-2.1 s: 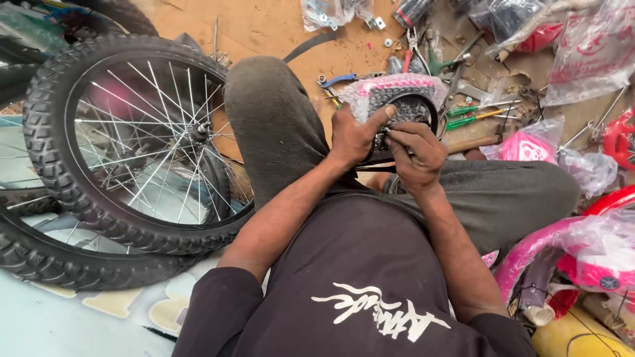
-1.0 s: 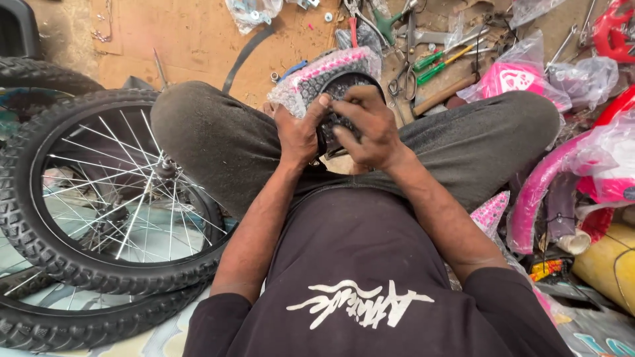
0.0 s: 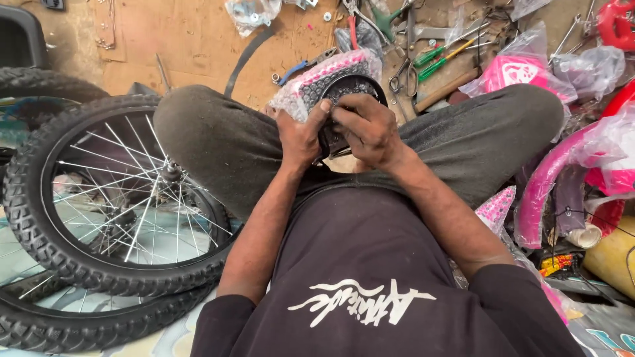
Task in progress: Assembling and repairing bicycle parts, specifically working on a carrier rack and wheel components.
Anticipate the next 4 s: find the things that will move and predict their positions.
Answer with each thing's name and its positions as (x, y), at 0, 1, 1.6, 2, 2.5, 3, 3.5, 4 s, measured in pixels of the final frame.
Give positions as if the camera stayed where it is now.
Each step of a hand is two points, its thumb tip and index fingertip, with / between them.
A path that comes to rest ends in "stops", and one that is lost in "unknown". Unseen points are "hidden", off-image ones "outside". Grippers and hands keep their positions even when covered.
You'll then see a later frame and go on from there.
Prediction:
black carrier rack with bubble-wrapped pink seat pad: (335, 94) (336, 92) (333, 94) (340, 92) (357, 84) (361, 73) (358, 79) (353, 74)
left hand: (325, 105)/(321, 94) (329, 104)/(321, 94) (328, 107)/(321, 90) (332, 100)/(327, 90) (337, 90)/(334, 76) (318, 62)/(319, 69) (308, 59)/(320, 70) (337, 58)/(341, 37)
right hand: (337, 126)/(337, 113) (339, 124)/(343, 112) (338, 131)/(348, 123) (344, 121)/(342, 113) (343, 114)/(364, 118) (352, 105)/(362, 94) (349, 103)/(356, 102) (521, 164)/(518, 158)

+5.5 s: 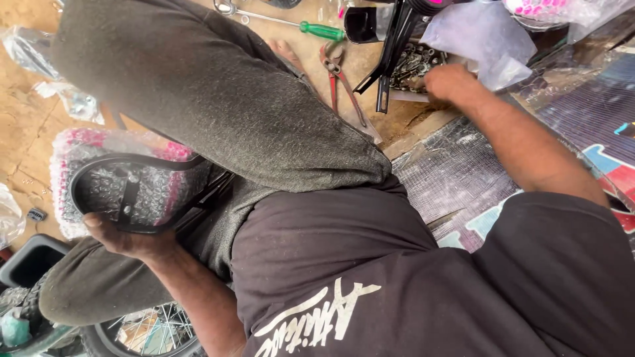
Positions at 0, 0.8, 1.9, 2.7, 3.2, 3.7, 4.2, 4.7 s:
black carrier rack with bubble-wrapped pink seat pad: (131, 186) (129, 192) (149, 175) (112, 220) (124, 206) (119, 204) (132, 194) (115, 173)
small silver nut: hidden hidden (364, 52) (123, 237) (137, 219) (133, 220) (114, 180) hidden
left hand: (91, 220)/(84, 177) (91, 224)/(88, 179) (117, 206)/(109, 194) (100, 227)/(108, 208) (108, 218)/(118, 200) (106, 217)/(116, 199) (107, 214)/(121, 194) (99, 211)/(116, 199)
right hand: (438, 95)/(427, 90) (430, 91)/(423, 88) (360, 55)/(365, 53) (134, 231)/(108, 237) (149, 216)/(128, 219) (143, 218)/(122, 218) (125, 190)/(113, 191) (127, 224)/(117, 220)

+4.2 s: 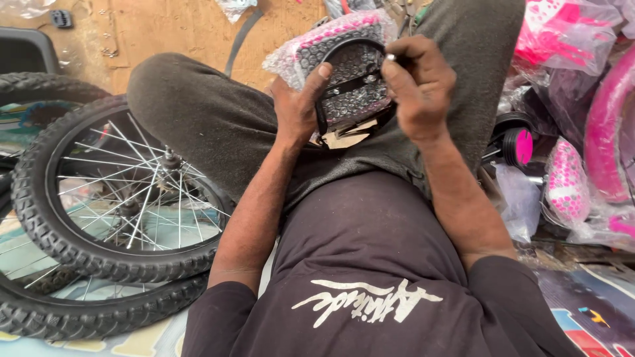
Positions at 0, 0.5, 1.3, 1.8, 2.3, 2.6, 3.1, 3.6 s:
black carrier rack with bubble-wrapped pink seat pad: (345, 74) (342, 47) (347, 63) (335, 60) (342, 69) (345, 67) (327, 66) (365, 67)
left hand: (323, 69)/(323, 64) (312, 59)/(315, 63) (329, 57)/(334, 24) (312, 58)/(317, 30) (321, 66)/(323, 39) (323, 63)/(327, 39) (299, 68)/(306, 46) (339, 61)/(327, 45)
right hand: (378, 71)/(379, 63) (339, 92)/(344, 83) (518, 187)/(518, 187) (505, 207)/(503, 202) (500, 198)/(501, 201) (496, 202)/(496, 199) (493, 194)/(493, 193) (510, 146)/(514, 145)

